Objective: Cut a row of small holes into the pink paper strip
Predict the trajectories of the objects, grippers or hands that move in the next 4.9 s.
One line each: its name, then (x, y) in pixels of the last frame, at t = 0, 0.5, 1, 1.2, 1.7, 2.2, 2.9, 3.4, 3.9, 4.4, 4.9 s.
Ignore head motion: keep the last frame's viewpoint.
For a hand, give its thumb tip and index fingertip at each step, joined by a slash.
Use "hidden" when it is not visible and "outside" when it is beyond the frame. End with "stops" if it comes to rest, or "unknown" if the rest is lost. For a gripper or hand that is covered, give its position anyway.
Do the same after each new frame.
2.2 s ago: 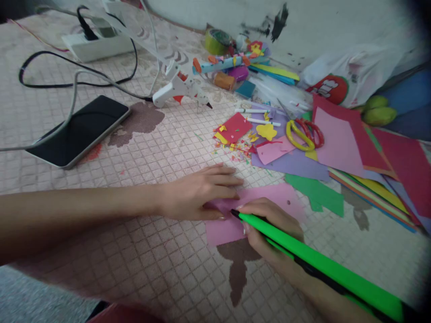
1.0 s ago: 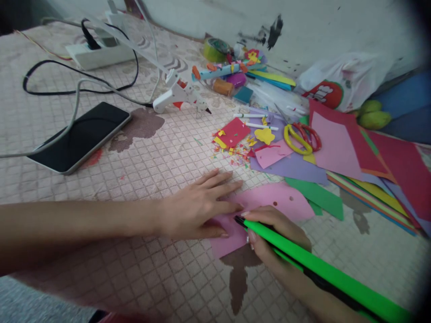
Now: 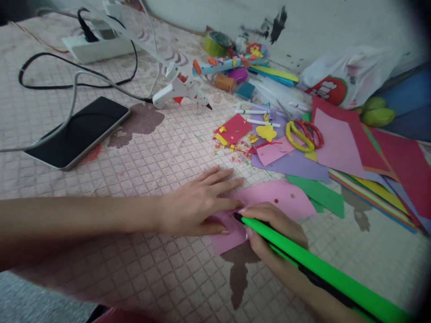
green and black utility knife: (319, 268) (320, 268) (320, 269) (331, 266) (429, 259) outside (351, 244) (352, 239) (340, 261) (301, 289) (296, 287)
pink paper strip with holes: (257, 207) (257, 208) (257, 208) (257, 209) (257, 215) (248, 216) (216, 212) (216, 215) (220, 218) stops
left hand: (227, 232)/(244, 205) (227, 233)/(243, 207) (227, 232)/(243, 207) (226, 233)/(243, 208) (242, 199)/(249, 192) (258, 198)/(256, 188) (215, 202)/(227, 173) (203, 255)/(240, 208) (224, 254)/(248, 209) (210, 252)/(242, 213) (207, 244)/(242, 216)
right hand: (252, 223)/(244, 218) (255, 222)/(246, 218) (253, 223)/(244, 219) (266, 225)/(260, 217) (344, 207)/(350, 198) (355, 211)/(360, 198) (275, 215)/(268, 207) (279, 212)/(276, 202) (263, 233)/(256, 225) (240, 246)/(230, 239) (236, 250)/(226, 240)

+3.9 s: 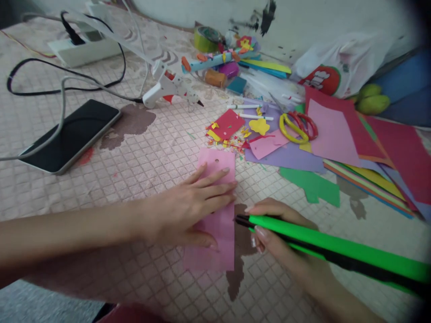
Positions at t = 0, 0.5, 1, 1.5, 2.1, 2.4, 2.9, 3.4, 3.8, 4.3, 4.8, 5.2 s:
green and black utility knife: (329, 249) (290, 277) (286, 275) (288, 251) (287, 247) (288, 248) (289, 249) (289, 245) (295, 242) (292, 235) (291, 217) (291, 215)
left hand: (218, 249)/(242, 203) (206, 247)/(236, 207) (202, 239)/(236, 211) (201, 236)/(236, 208) (202, 237)/(232, 203) stops
right hand: (255, 226)/(248, 218) (233, 240)/(222, 233) (230, 243)/(219, 234) (229, 228)/(218, 232) (228, 233)/(218, 233) (228, 232)/(219, 232) (228, 232)/(217, 232) (229, 231)/(220, 232) (234, 229)/(225, 224) (251, 254)/(230, 233) (260, 243)/(246, 226) (259, 240)/(243, 217)

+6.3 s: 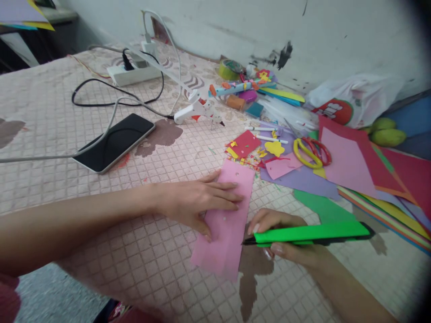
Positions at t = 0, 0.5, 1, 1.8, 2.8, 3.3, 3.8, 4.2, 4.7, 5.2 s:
green and black utility knife: (308, 234) (307, 232) (320, 256) (304, 258) (296, 261) (297, 261) (301, 265) (302, 257) stops
left hand: (212, 234)/(239, 209) (212, 235)/(241, 209) (211, 237)/(240, 206) (209, 243)/(243, 209) (208, 240)/(240, 210) stops
right hand: (274, 252)/(261, 236) (275, 250)/(261, 234) (257, 256)/(251, 239) (242, 237)/(233, 234) (241, 238)/(229, 237) (238, 237)/(226, 236) (239, 241)/(228, 238) (242, 240)/(232, 235) (242, 239)/(231, 235) (238, 238)/(228, 235)

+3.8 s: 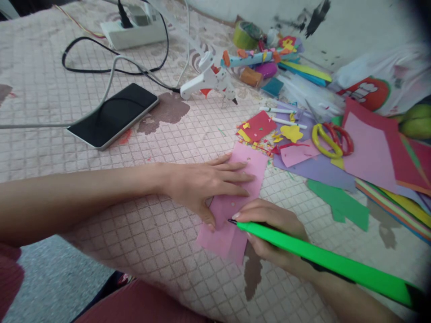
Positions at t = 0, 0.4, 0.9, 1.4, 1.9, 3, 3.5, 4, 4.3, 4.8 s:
green and black utility knife: (321, 257) (323, 249) (321, 246) (320, 248) (326, 248) (323, 261) (323, 261) (321, 259) stops
left hand: (213, 222)/(249, 195) (214, 223)/(250, 195) (214, 223)/(249, 195) (215, 223)/(249, 195) (216, 223)/(251, 196) (223, 237)/(253, 197) stops

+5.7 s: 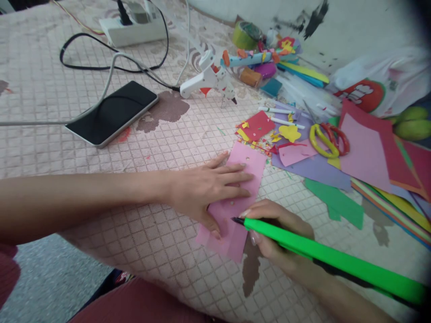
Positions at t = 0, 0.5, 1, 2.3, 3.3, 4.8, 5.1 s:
green and black utility knife: (325, 256) (319, 260) (317, 261) (323, 255) (321, 261) (323, 256) (320, 257)

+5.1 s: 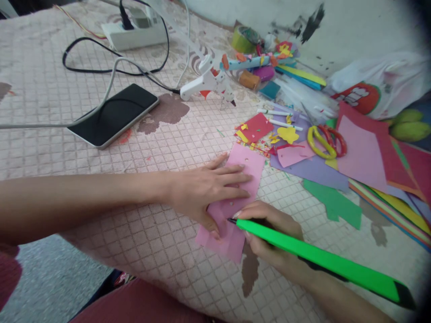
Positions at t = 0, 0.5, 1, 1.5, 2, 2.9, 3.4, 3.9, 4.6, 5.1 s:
green and black utility knife: (317, 256) (316, 255) (316, 255) (317, 255) (324, 252) (386, 271) (409, 293) (389, 283) (370, 281) (371, 279)
pink paper strip with holes: (231, 202) (231, 202) (231, 203) (232, 203) (231, 202) (243, 206) (244, 205) (247, 206) (244, 204) (244, 203)
left hand: (219, 235)/(250, 197) (219, 234)/(250, 196) (218, 234)/(249, 197) (219, 230)/(250, 196) (219, 230)/(250, 195) (240, 248)/(262, 204) (237, 232)/(269, 209) (259, 236)/(273, 213) (252, 231)/(266, 224) (250, 229)/(269, 221)
right hand: (248, 229)/(240, 223) (246, 228)/(238, 222) (249, 224)/(239, 221) (247, 225)/(241, 221) (251, 222)/(244, 219) (292, 226)/(296, 216) (306, 232)/(309, 229) (296, 229)/(292, 231) (284, 231)/(280, 233) (285, 235)/(282, 234)

